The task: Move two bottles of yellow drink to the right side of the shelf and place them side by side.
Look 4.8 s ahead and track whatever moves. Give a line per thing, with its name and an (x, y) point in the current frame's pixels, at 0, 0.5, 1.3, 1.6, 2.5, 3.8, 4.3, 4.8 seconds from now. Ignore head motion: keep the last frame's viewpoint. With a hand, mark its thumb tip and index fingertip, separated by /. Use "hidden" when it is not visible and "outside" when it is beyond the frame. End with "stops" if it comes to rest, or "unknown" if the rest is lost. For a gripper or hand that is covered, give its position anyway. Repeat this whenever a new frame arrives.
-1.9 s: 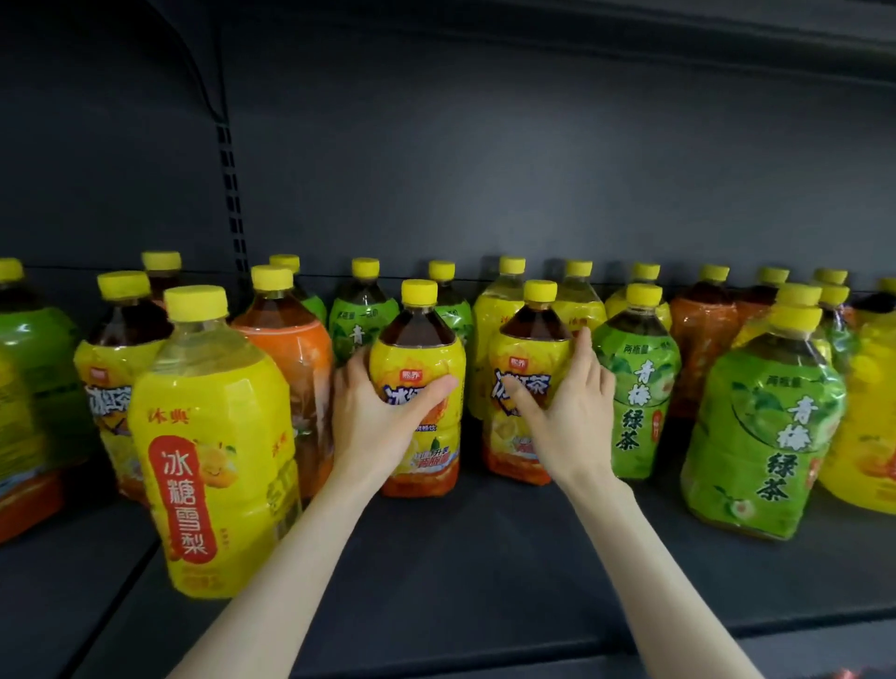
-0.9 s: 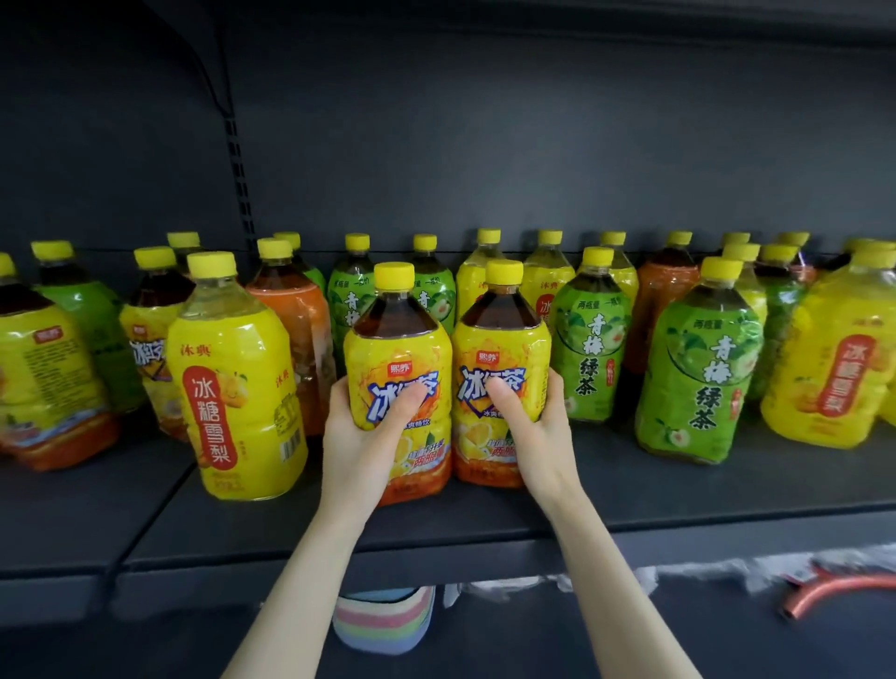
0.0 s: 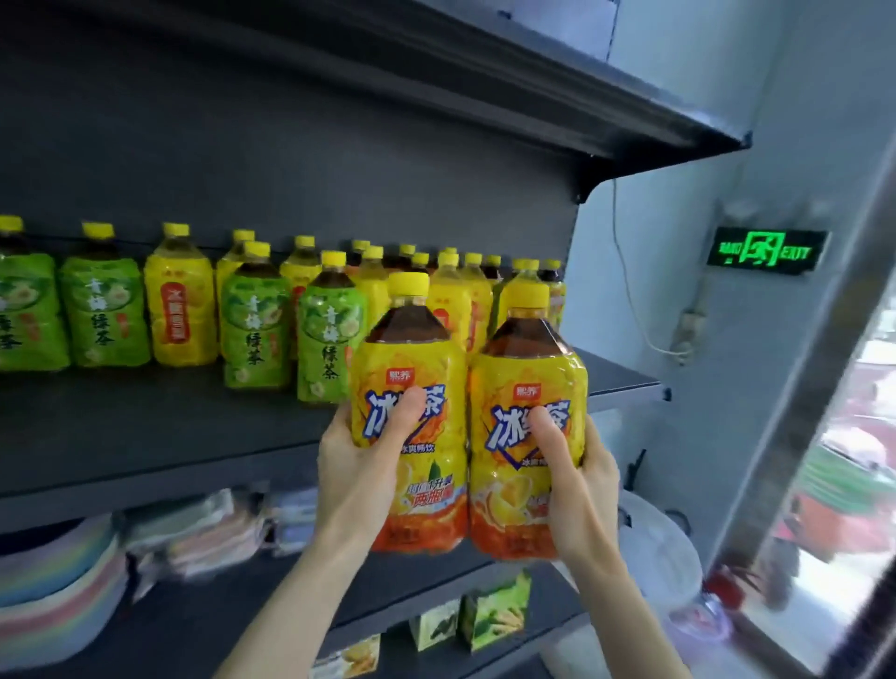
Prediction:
yellow-label iced black tea bottle: (407, 423) (594, 374) (624, 324) (613, 323) (572, 309) (565, 295) stops
yellow-label iced black tea bottle: (526, 427) (662, 393) (654, 333) (642, 326) (620, 320) (585, 319) stops
left hand: (417, 396)/(402, 380) (603, 354)/(575, 344) (629, 318)/(609, 311) (621, 315)/(587, 308) (575, 304)/(551, 298) (582, 300)/(572, 292) (593, 297)/(574, 291) (591, 311)/(589, 314)
right hand: (532, 415)/(524, 408) (680, 380)/(655, 386) (665, 321)/(651, 327) (657, 316)/(638, 321) (634, 312)/(618, 315) (603, 315)/(585, 308) (608, 313)/(586, 316) (618, 309)/(609, 306)

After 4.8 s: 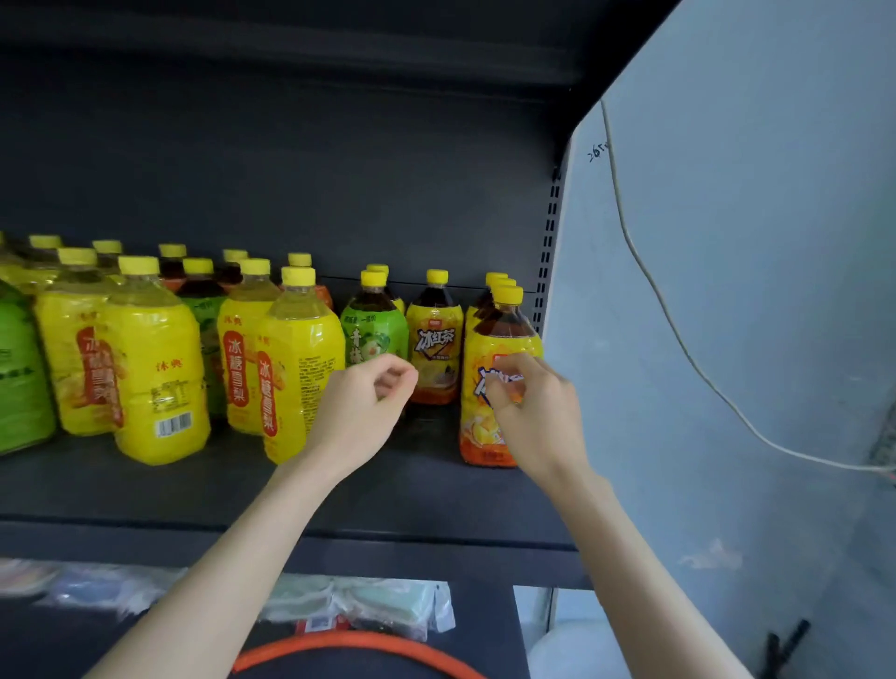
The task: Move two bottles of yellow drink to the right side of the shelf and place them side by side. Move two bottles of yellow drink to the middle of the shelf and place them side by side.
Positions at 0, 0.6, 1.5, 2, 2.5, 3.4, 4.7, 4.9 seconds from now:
yellow pear drink bottle: (151, 367) (151, 367) (191, 369) outside outside outside (4, 323) (5, 324)
yellow pear drink bottle: (300, 367) (300, 367) (278, 382) (65, 388) outside outside outside outside
left hand: (412, 370)/(417, 376) (254, 383)/(259, 351) (159, 359)/(141, 345) outside outside outside outside outside
right hand: (492, 372)/(489, 363) (274, 359)/(320, 338) (237, 376)/(294, 355) outside/(101, 346) outside outside outside outside

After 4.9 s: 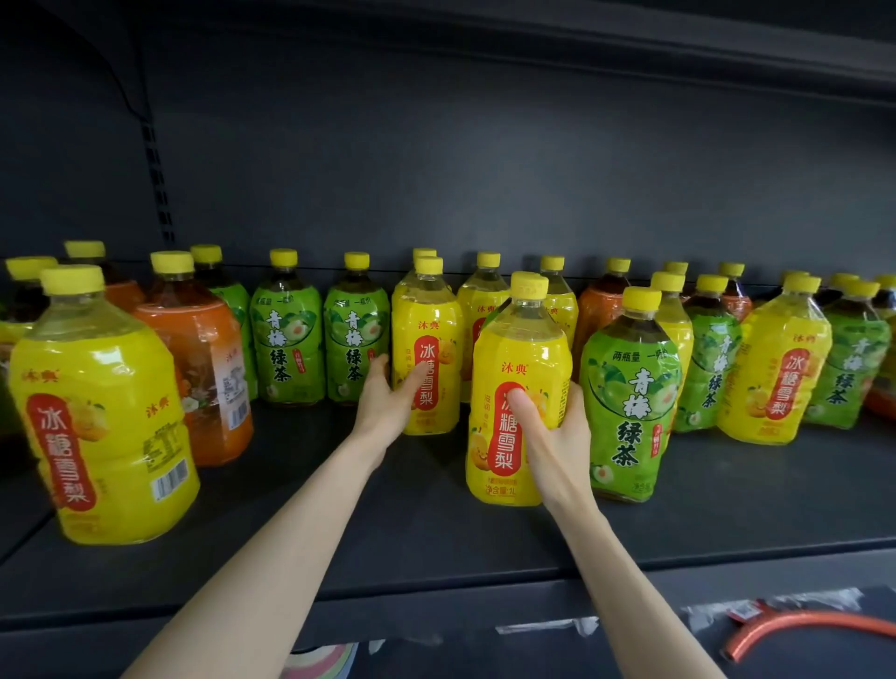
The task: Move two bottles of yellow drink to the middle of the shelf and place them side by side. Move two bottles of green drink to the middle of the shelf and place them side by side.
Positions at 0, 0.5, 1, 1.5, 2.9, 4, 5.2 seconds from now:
yellow pear drink bottle: (427, 350) (421, 303) stops
yellow pear drink bottle: (519, 393) (420, 393) (424, 374) (429, 373) (391, 312) stops
green plum tea bottle: (520, 363) (520, 363) (520, 363) (520, 363) (516, 368) (539, 436) (364, 369)
green plum tea bottle: (629, 399) (629, 399) (629, 399) (629, 399) (642, 399) (686, 431) (402, 418)
left hand: (425, 359)/(393, 348) (398, 341)/(408, 319) (421, 330)/(399, 296) (420, 339)/(401, 307) (569, 346)/(500, 300) (633, 450)/(567, 407) (335, 360)/(312, 348)
right hand: (507, 384)/(534, 367) (435, 388)/(447, 371) (434, 420)/(458, 373) (435, 412)/(458, 367) (649, 397)/(671, 347) (715, 429)/(681, 390) (412, 411)/(422, 394)

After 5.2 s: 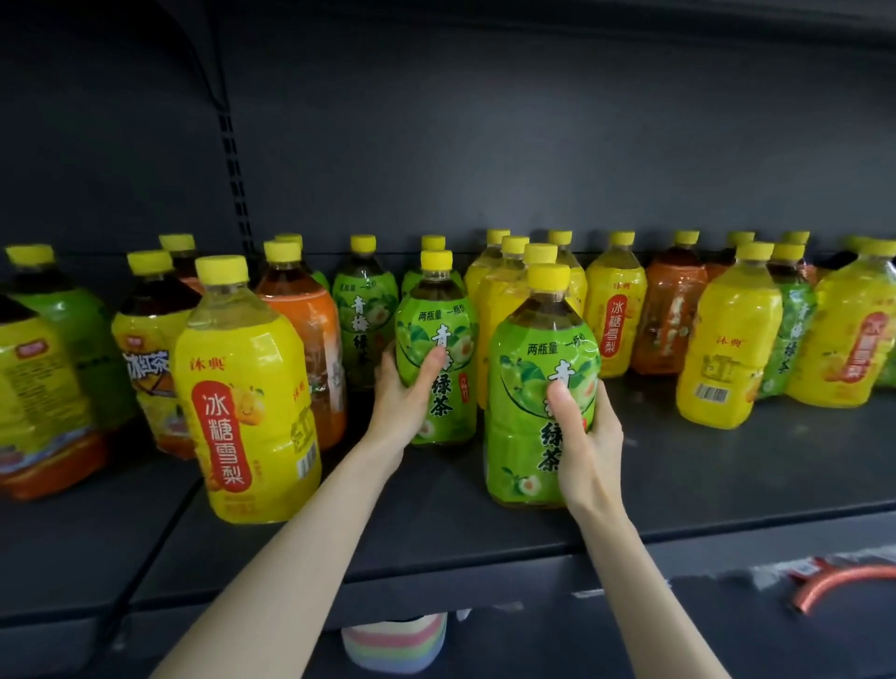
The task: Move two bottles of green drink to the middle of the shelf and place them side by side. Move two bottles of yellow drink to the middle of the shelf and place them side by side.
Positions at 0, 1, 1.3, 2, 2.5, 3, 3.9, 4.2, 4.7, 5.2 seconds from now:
yellow pear drink bottle: (519, 288) (519, 288) (519, 288) (519, 288) (535, 353) stops
green plum tea bottle: (435, 351) (441, 332) (433, 289) stops
green plum tea bottle: (540, 392) (541, 393) (539, 394) (460, 388) (450, 363) stops
left hand: (445, 341)/(404, 331) (443, 328)/(405, 320) (432, 347)/(422, 343) (474, 367)/(431, 336) (472, 342)/(422, 321) (466, 341)/(426, 328) (622, 363)/(609, 362) (851, 408)/(839, 410) (790, 329)/(731, 300) (791, 319)/(717, 279)
right hand: (553, 384)/(546, 369) (550, 388)/(549, 368) (544, 389)/(547, 373) (527, 362)/(573, 324) (518, 360)/(561, 318) (518, 362)/(564, 319) (724, 354)/(714, 344) outside outside/(891, 334) (869, 318)/(889, 294)

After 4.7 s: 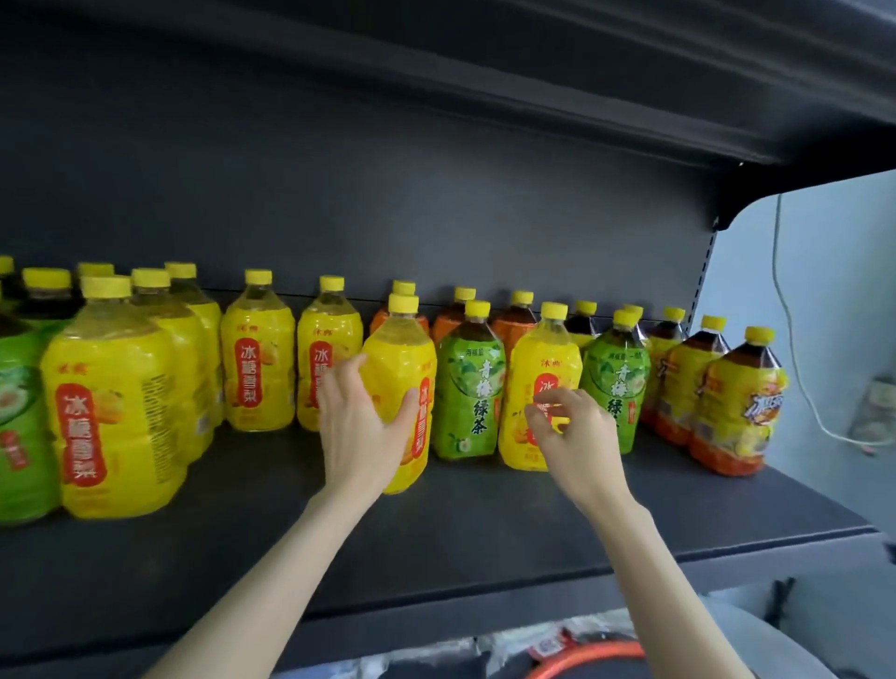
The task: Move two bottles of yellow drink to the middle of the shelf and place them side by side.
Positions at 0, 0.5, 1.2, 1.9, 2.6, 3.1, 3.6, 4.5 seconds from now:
yellow pear drink bottle: (398, 396) (399, 393) (362, 421) (322, 377) (333, 374) (329, 375) (327, 336) (327, 336)
yellow pear drink bottle: (540, 389) (542, 386) (460, 420) (401, 396) (399, 394) (387, 397) (319, 406) (323, 398)
left hand: (415, 386)/(365, 351) (438, 375)/(362, 329) (386, 390)/(337, 356) (313, 355)/(290, 332) (317, 355)/(291, 333) (306, 364)/(290, 347) (283, 359)/(288, 332) (295, 367)/(292, 327)
right hand: (529, 401)/(530, 395) (525, 378)/(574, 356) (446, 419)/(479, 381) (387, 381)/(420, 363) (391, 384)/(412, 364) (377, 380)/(395, 371) (299, 388)/(343, 382) (302, 438)/(360, 367)

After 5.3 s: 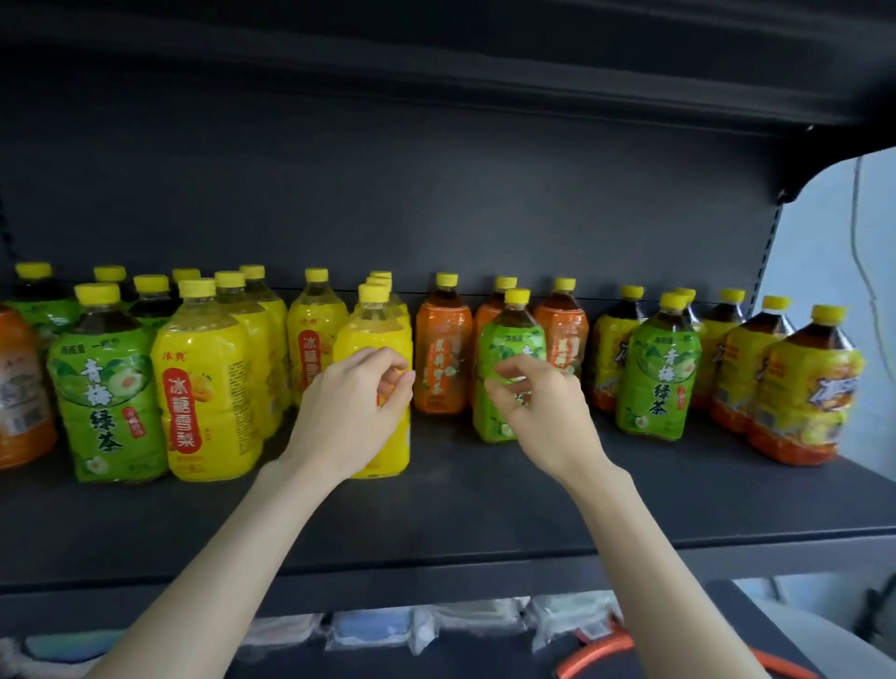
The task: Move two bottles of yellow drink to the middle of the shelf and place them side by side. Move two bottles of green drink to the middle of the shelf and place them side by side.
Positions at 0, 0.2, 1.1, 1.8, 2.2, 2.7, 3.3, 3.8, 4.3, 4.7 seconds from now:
green plum tea bottle: (510, 365) (510, 365) (516, 365) (585, 406) (321, 555) outside outside outside outside outside
green plum tea bottle: (658, 370) (658, 370) (660, 367) (676, 398) (479, 484) (91, 485) (46, 425) (31, 432) (12, 434) outside
left hand: (410, 369)/(406, 365) (522, 396)/(521, 397) (558, 349)/(487, 316) (642, 374)/(544, 343) (397, 495)/(268, 431) outside outside outside outside outside
right hand: (488, 378)/(492, 369) (599, 403)/(594, 397) (648, 367)/(688, 336) (687, 385)/(667, 356) (481, 472)/(469, 413) (25, 459)/(130, 426) outside/(128, 364) outside/(114, 379) outside/(110, 381) outside

